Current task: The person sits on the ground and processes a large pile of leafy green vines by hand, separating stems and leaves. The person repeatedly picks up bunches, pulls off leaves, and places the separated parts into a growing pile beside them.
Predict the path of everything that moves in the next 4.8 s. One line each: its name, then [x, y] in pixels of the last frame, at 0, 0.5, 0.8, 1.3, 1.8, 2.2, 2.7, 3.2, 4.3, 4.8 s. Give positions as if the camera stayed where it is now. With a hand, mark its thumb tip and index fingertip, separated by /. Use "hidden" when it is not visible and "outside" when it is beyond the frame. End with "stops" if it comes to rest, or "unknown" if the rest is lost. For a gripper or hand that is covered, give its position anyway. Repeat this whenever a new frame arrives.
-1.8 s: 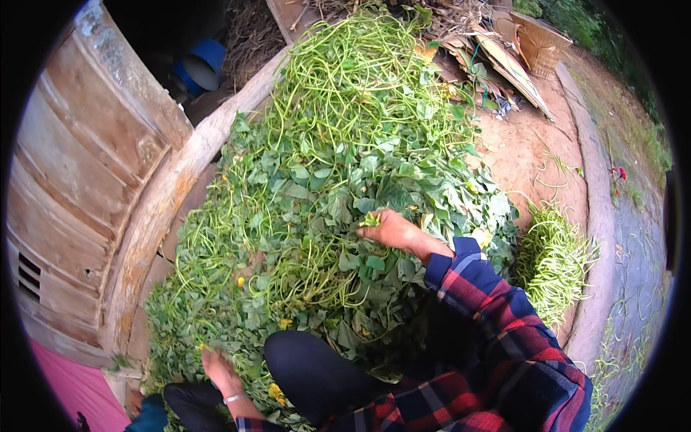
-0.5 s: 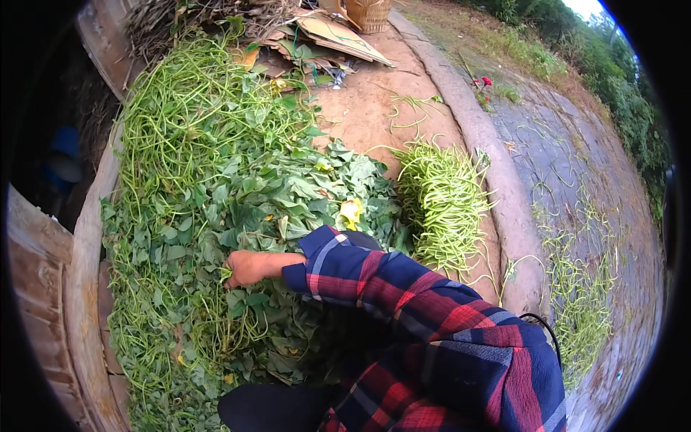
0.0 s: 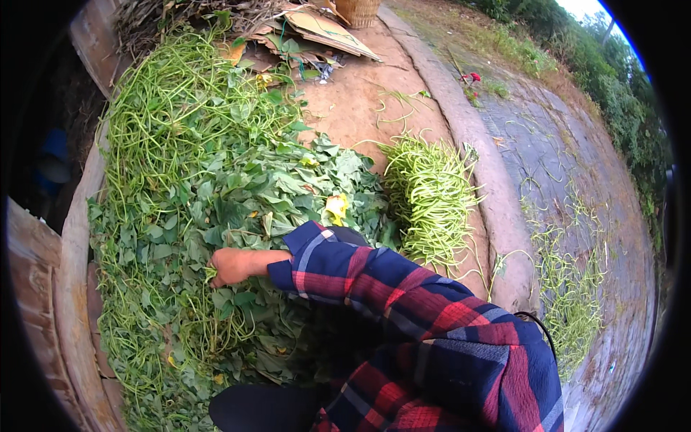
bunch of green leaf stems: [212, 273] [211, 276] [212, 279] [213, 276] [217, 274] [217, 265] [205, 270] [197, 299] [200, 314] [193, 319]
left hand: outside/[305, 430] outside outside unknown
right hand: [215, 287]/[216, 273] [215, 291]/[217, 276] [216, 290]/[216, 277] [216, 290]/[216, 278] [220, 289]/[216, 269] [214, 281]/[213, 275] [188, 276]/[195, 278] [184, 312]/[178, 310] [198, 335]/[183, 323] [212, 327]/[187, 302]

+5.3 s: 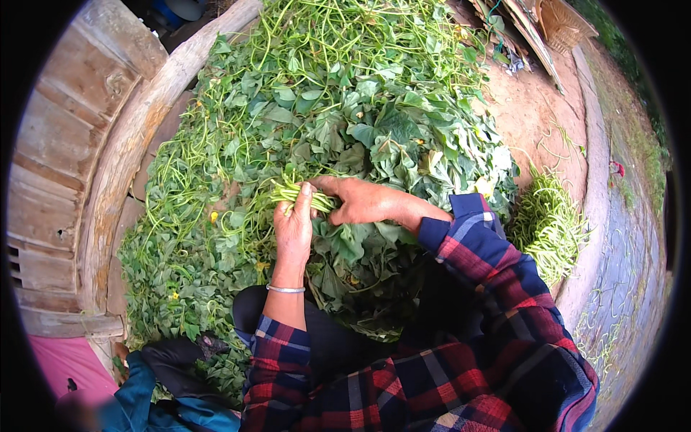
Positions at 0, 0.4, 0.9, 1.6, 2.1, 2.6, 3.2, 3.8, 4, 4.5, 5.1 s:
bunch of green leaf stems: [302, 197] [299, 196] [293, 195] [292, 197] [298, 198] [300, 200] [292, 199] [296, 198] [291, 201] [277, 199] [280, 197]
left hand: [306, 185]/[311, 184] [302, 185]/[304, 188] [291, 185]/[292, 187] [288, 186]/[290, 190] [299, 188]/[301, 184] [308, 190]/[308, 191] [286, 186]/[289, 183] [296, 186]/[300, 186] [286, 186]/[290, 185] [265, 187]/[273, 187] [273, 188]/[281, 189]
right hand: [331, 218]/[311, 185] [337, 201]/[335, 187] [334, 197]/[329, 199] [338, 247]/[336, 246] [324, 195]/[323, 189] [328, 200]/[324, 200] [336, 179]/[333, 176] [333, 190]/[331, 189] [345, 155]/[343, 156] [309, 220]/[305, 216] [322, 204]/[314, 207]

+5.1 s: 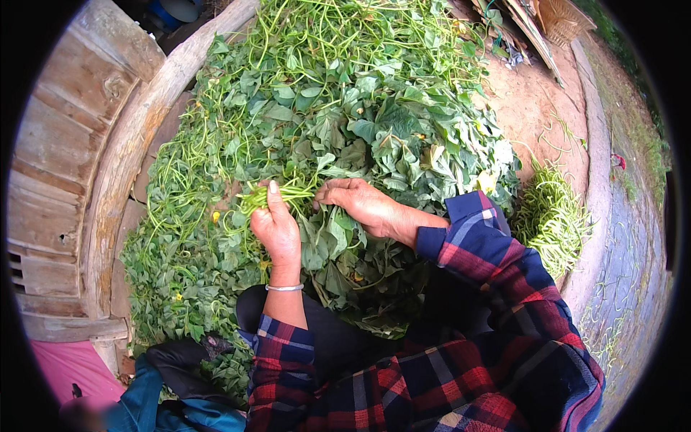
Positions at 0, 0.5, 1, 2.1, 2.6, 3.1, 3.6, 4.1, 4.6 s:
bunch of green leaf stems: [281, 195] [270, 197] [281, 196] [272, 196] [271, 196] [281, 201] [297, 202] [281, 196] [275, 196]
left hand: [273, 186]/[281, 188] [258, 185]/[268, 186] [270, 187]/[283, 185] [253, 183]/[261, 187] [250, 185]/[256, 184] [257, 186]/[269, 184] [281, 186]/[291, 186] [255, 184]/[267, 181] [252, 185]/[259, 183]
right hand: [323, 201]/[315, 205] [313, 220]/[313, 215] [311, 208]/[308, 209] [341, 202]/[339, 195] [355, 203]/[349, 204] [338, 177]/[328, 176] [332, 206]/[325, 203] [344, 160]/[341, 163] [328, 209]/[326, 207]

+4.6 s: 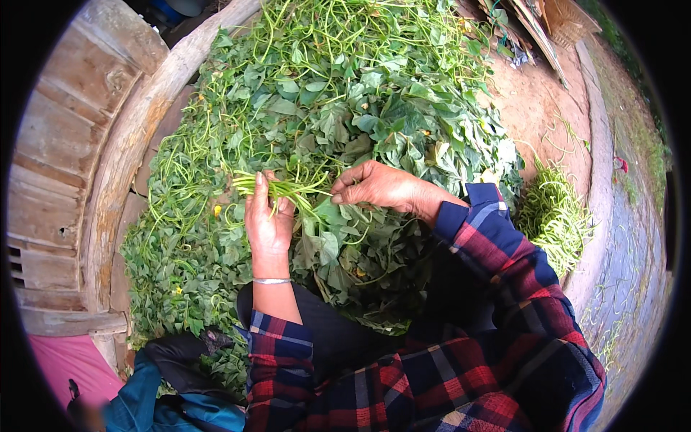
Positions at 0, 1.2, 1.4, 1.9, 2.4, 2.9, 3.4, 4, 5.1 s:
bunch of green leaf stems: [279, 189] [281, 192] [283, 192] [286, 192] [289, 188] [263, 191] [272, 191] [261, 190] [283, 188]
left hand: [256, 178]/[263, 176] [270, 176]/[287, 189] [272, 176]/[291, 199] [278, 175]/[294, 203] [283, 175]/[297, 181] [241, 183]/[251, 181] [254, 180]/[262, 177] [238, 183]/[247, 182] [267, 176]/[278, 180]
right hand: [333, 203]/[331, 200] [322, 206]/[332, 189] [325, 203]/[330, 189] [334, 198]/[333, 187] [340, 171]/[335, 170] [373, 136]/[367, 134] [325, 205]/[324, 197] [332, 205]/[341, 211] [333, 211]/[332, 215]

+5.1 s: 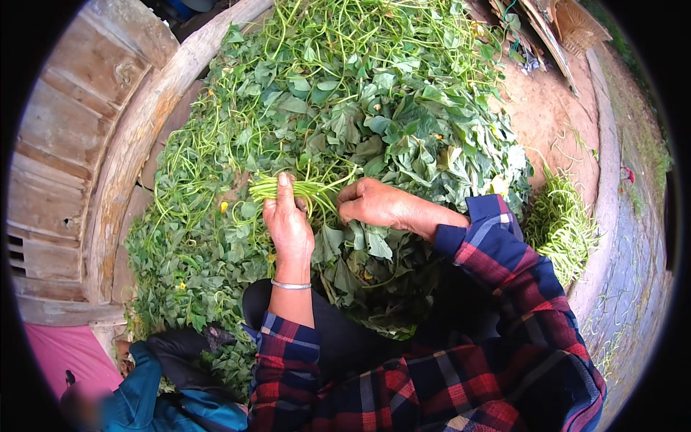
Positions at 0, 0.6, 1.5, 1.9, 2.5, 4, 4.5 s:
bunch of green leaf stems: [294, 189] [276, 189] [290, 189] [283, 191] [279, 191] [297, 193] [296, 191]
left hand: [278, 176]/[288, 180] [248, 181]/[262, 179] [262, 178]/[277, 175] [257, 183]/[272, 182] [250, 185]/[264, 182] [268, 184]/[280, 182] [289, 175]/[299, 183]
right hand: [343, 214]/[342, 217] [359, 144]/[357, 143] [350, 182]/[345, 190] [370, 149]/[363, 157] [331, 205]/[327, 208] [338, 232]/[336, 234] [377, 144]/[381, 119]

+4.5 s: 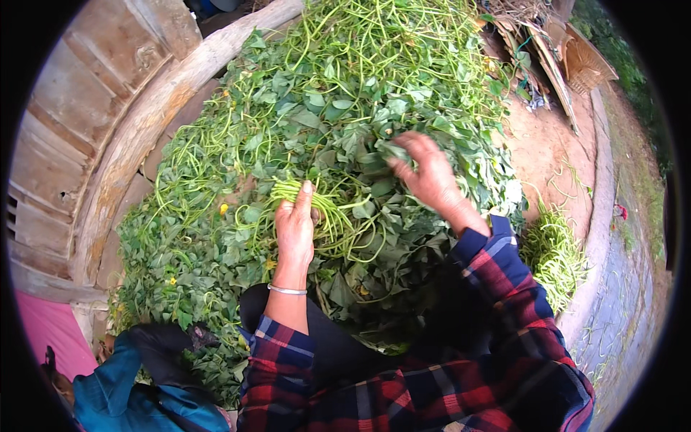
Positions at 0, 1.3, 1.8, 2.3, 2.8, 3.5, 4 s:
bunch of green leaf stems: [310, 201] [358, 168] [567, 234] hidden hidden hidden hidden
long leafy green vine: hidden hidden hidden hidden [325, 228] [341, 231] [343, 225]
left hand: [306, 184]/[314, 194] [341, 197]/[338, 183] [321, 213]/[322, 207] [313, 230]/[309, 223] [288, 224]/[287, 219] [326, 229]/[323, 219] [312, 223]/[316, 209]
right hand: [392, 165]/[398, 143] [372, 188]/[377, 181] [567, 248]/[566, 246] [570, 256]/[570, 251] [504, 174]/[500, 169] [367, 269]/[372, 257] [373, 224]/[373, 224]

